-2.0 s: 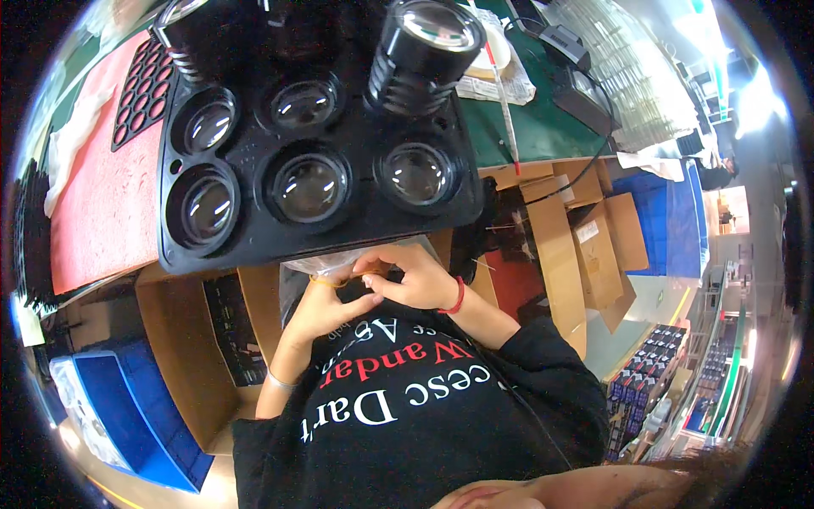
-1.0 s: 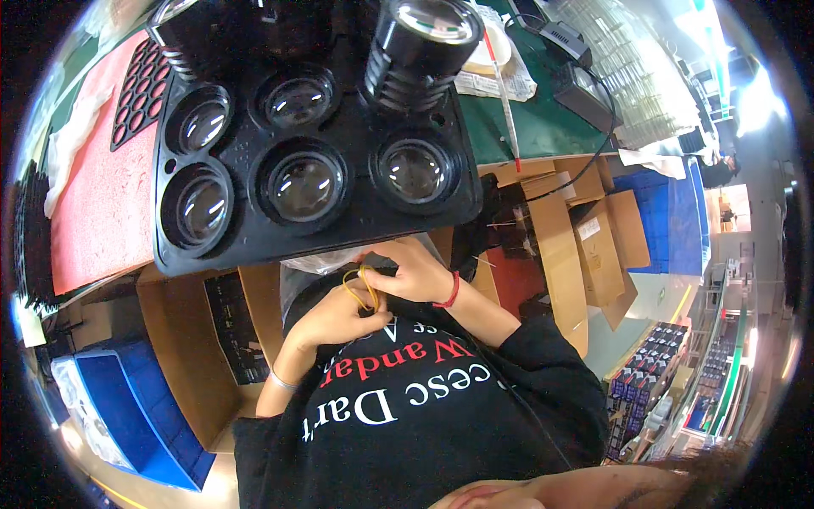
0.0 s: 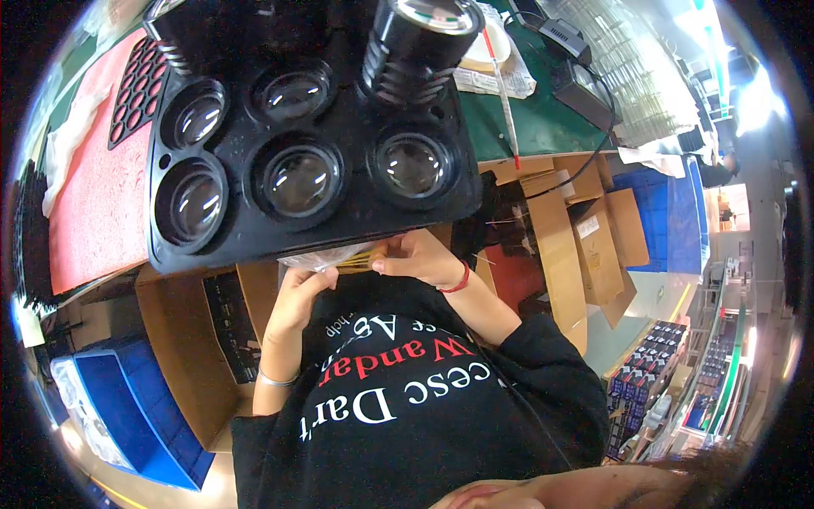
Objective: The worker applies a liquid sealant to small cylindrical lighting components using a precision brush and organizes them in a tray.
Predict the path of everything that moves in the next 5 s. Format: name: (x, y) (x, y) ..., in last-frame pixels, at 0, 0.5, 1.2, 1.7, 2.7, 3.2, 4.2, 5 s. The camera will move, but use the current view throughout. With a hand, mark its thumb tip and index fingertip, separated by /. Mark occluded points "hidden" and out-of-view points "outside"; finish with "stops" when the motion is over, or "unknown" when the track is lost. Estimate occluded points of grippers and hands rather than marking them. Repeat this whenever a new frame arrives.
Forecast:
yellow rubber bands: (355, 262) (358, 280) (391, 389) (138, 39) hidden hidden hidden hidden
stack of black trays with cylindrical components: (308, 148) (308, 148) (308, 148) (308, 148) (308, 148) (249, 122) (233, 115) (242, 100)
clear plastic bag with rubber bands: (320, 260) (320, 260) (320, 260) (320, 260) (320, 260) (371, 118) (364, 120) (377, 123)
black cylindrical lens component: (187, 31) (187, 31) (187, 31) (187, 31) (187, 31) (148, 138) (113, 115) (136, 91)
black cylindrical lens component: hidden hidden outside outside outside (181, 16) (174, 3) outside
left hand: (332, 270)/(339, 263) (334, 291)/(330, 307) (385, 447)/(348, 439) (124, 42)/(102, 77) outside (238, 267)/(195, 229) (323, 241)/(234, 204) (272, 239)/(277, 258)
right hand: (374, 265)/(363, 246) (381, 288)/(386, 278) (422, 390)/(414, 380) (486, 267)/(487, 261) (419, 194)/(419, 188) (377, 250)/(381, 211) (366, 228)/(374, 186) (370, 231)/(362, 174)

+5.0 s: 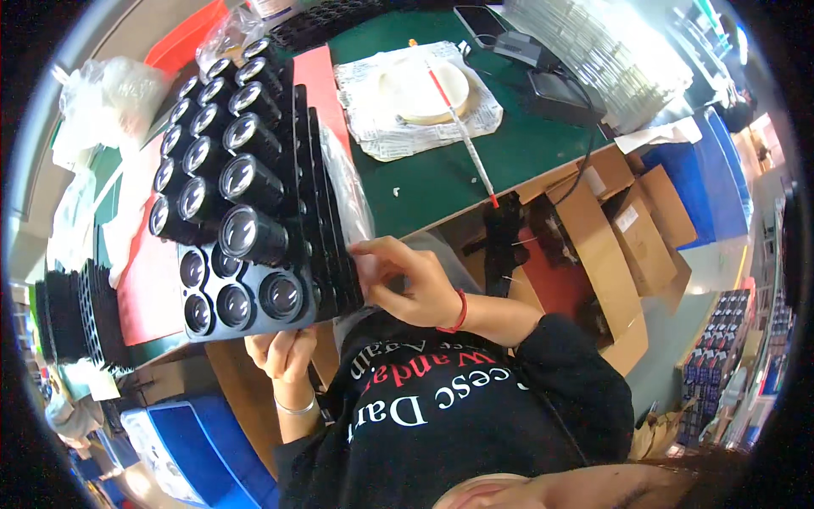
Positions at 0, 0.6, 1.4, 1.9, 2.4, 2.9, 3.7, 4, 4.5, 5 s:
stack of black trays with cylindrical components: (254, 204) (234, 209) (214, 224) (212, 210) (204, 215) (199, 219) (196, 221) (196, 222) (191, 235) (191, 237)
clear plastic bag with rubber bands: (350, 210) (343, 224) (319, 247) (311, 250) (302, 249) (316, 251) (297, 168) (303, 160) (283, 173) (295, 144)
black cylindrical lens component: (169, 219) (153, 217) (132, 207) (129, 186) (124, 198) (122, 205) (123, 200) (123, 203) (123, 225) (127, 230)
black cylindrical lens component: (170, 178) (159, 176) (149, 173) (148, 158) (141, 171) (137, 176) (140, 174) (139, 178) (136, 202) (139, 207)
left hand: (300, 309)/(305, 323) (261, 318)/(264, 324) (220, 322)/(205, 316) (192, 313)/(185, 301) (207, 328)/(188, 301) (244, 316)/(217, 284) (231, 316)/(206, 278) (229, 316)/(202, 275) (224, 317)/(202, 283) (228, 315)/(205, 282)
right hand: (374, 291)/(354, 249) (370, 284)/(346, 262) (371, 286)/(348, 263) (372, 285)/(353, 263) (366, 282)/(353, 262) (344, 197)/(333, 150) (358, 56)/(358, 48) (368, 46)/(368, 40) (349, 46)/(354, 44) (355, 6)/(360, 12)

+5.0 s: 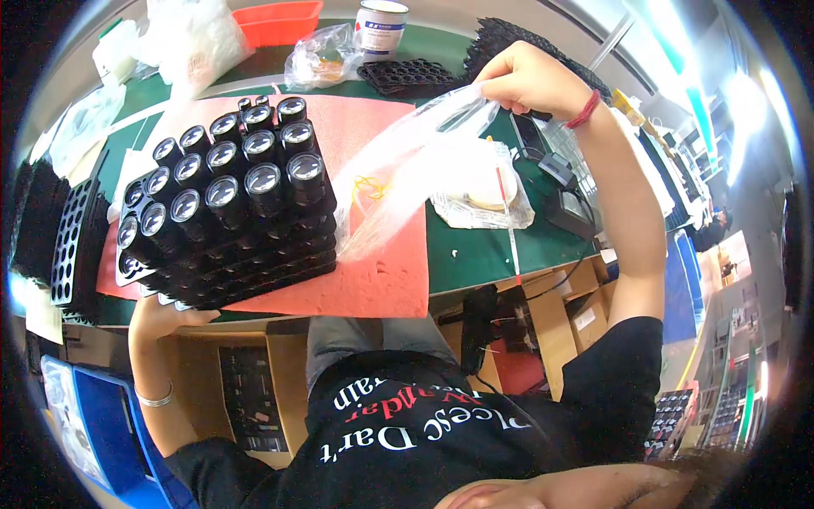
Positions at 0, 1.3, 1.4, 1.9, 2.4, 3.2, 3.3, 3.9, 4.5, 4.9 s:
stack of black trays with cylindrical components: (229, 210) (222, 225) (220, 225) (247, 204) (318, 150) (341, 104) (342, 103) (361, 116) (362, 123) (362, 123)
clear plastic bag with rubber bands: (401, 172) (421, 383) (418, 383) (414, 394) (434, 397) (438, 385) (437, 385) (437, 382) (425, 364) (391, 389)
black cylindrical lens component: (168, 153) (145, 174) (144, 176) (168, 144) (269, 73) (316, 53) (317, 53) (339, 58) stops
black cylindrical lens component: (195, 140) (170, 157) (167, 160) (193, 128) (282, 67) (317, 53) (321, 52) (342, 45) hidden hidden
left hand: (211, 321)/(199, 273) (214, 329)/(193, 282) (214, 330)/(194, 285) (236, 320)/(216, 278) (299, 269)/(266, 220) (346, 194)/(255, 152) (349, 193)/(259, 152) (375, 215)/(278, 167) (373, 378)/(334, 292) (332, 405)/(335, 341)
right hand: (488, 88)/(481, 94) (414, 304)/(410, 290) (414, 305)/(406, 291) (415, 315)/(402, 308) (419, 314)/(411, 307) (430, 298)/(413, 289) (431, 297)/(414, 288) (434, 299)/(425, 290) (441, 287)/(415, 281) (421, 305)/(407, 300)

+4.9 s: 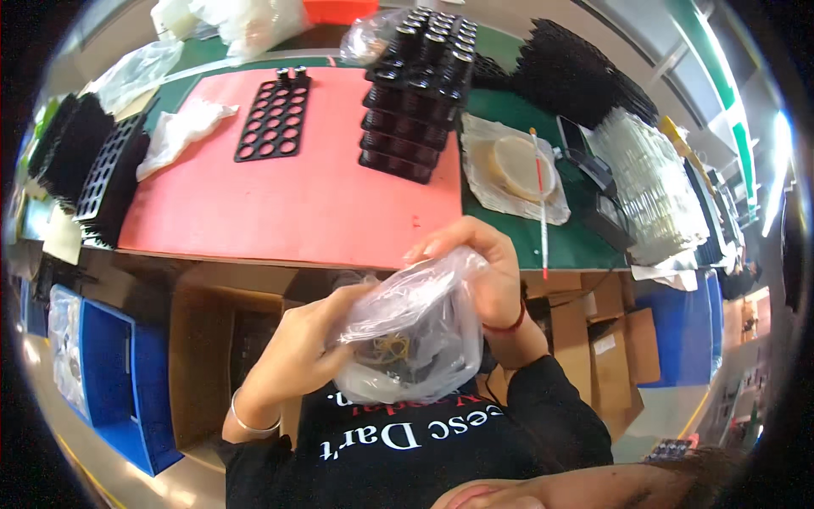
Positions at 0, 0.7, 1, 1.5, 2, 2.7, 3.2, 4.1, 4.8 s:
clear plastic bag with rubber bands: (407, 331) (180, 152) stops
black cylindrical lens component: hidden (411, 32) (411, 32) (411, 32) (407, 31) (403, 31) stops
left hand: (351, 340)/(365, 283) (161, 112)/(154, 67) (302, 163)/(290, 122) (311, 169)/(296, 132) (366, 204)/(347, 135) (365, 189)/(359, 142) (363, 187)/(361, 144) (527, 413)/(584, 408) (414, 158)/(429, 151)
right hand: (446, 260)/(435, 253) (421, 269)/(421, 256) (418, 277)/(417, 259) (412, 277)/(407, 253) (411, 212)/(444, 161) (427, 190)/(454, 139) (428, 181)/(453, 128) (424, 174)/(459, 136) (426, 178)/(468, 132)

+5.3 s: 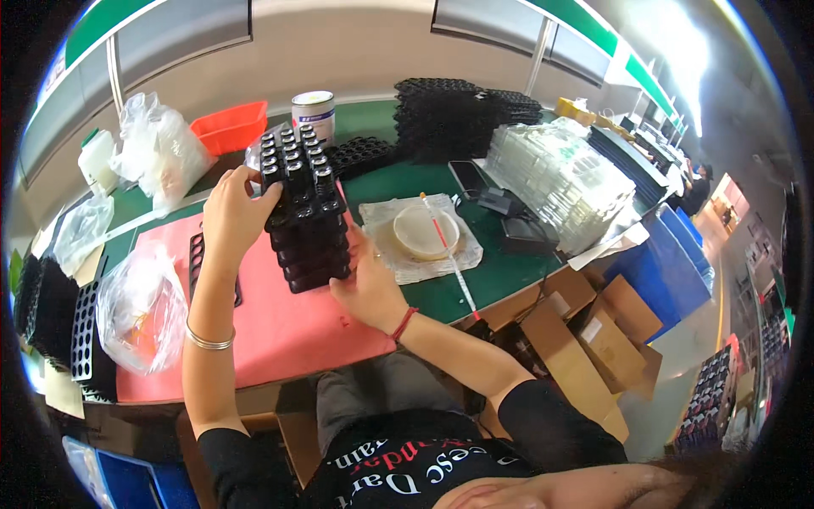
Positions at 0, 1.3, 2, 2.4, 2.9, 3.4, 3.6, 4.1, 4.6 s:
red and white brush: (450, 255) (487, 244) (489, 247) (493, 256) (468, 298) stops
black cylindrical lens component: (271, 179) (366, 303) (367, 298) (361, 291) (363, 282) stops
left hand: (275, 187)/(255, 183) (368, 319)/(364, 302) (369, 312)/(365, 298) (363, 305)/(361, 292) (365, 297)/(359, 290) (365, 295)/(355, 289) (363, 291)/(361, 283) stops
right hand: (338, 280)/(362, 221) (500, 273)/(496, 254) (513, 247)/(505, 248) (538, 255)/(523, 258) (542, 301)/(535, 299) (531, 299)/(524, 297) (530, 300)/(524, 298) (548, 305)/(537, 305) (539, 302)/(526, 302)

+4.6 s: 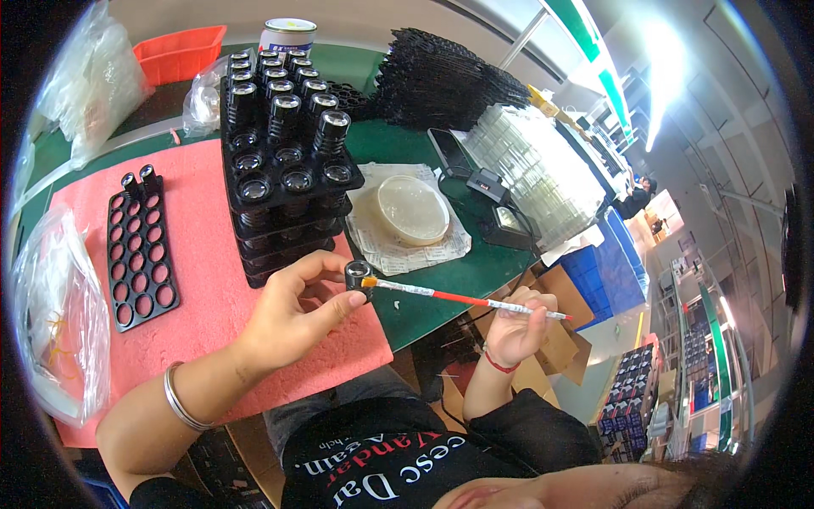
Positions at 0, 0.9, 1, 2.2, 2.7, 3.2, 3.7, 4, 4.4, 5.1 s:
red and white brush: (467, 299) (495, 235) (496, 235) (487, 236) (464, 247) (479, 253) (494, 255) (464, 287) (447, 294) (457, 279)
black cylindrical lens component: (359, 279) (96, 128) (100, 134) (114, 194) stops
black cylindrical lens component: (243, 102) (243, 102) (243, 102) (243, 102) (241, 99) (354, 318) (331, 287) (337, 278) (339, 281) (346, 286)
left hand: (360, 300)/(356, 279) (105, 125)/(105, 130) (107, 133)/(105, 140) (119, 147)/(111, 134) (229, 116)/(213, 95) (346, 333)/(342, 305) (338, 306)/(329, 287) (341, 296)/(329, 283) (345, 300)/(330, 286) (347, 308)/(345, 286)
right hand: (547, 309)/(530, 307) (526, 283)/(516, 266) (526, 283)/(516, 266) (520, 281)/(511, 267) (508, 277)/(494, 266) (520, 268)/(505, 263) (523, 276)/(512, 269) (551, 295)/(531, 294) (535, 295)/(511, 295) (535, 294)/(513, 293)

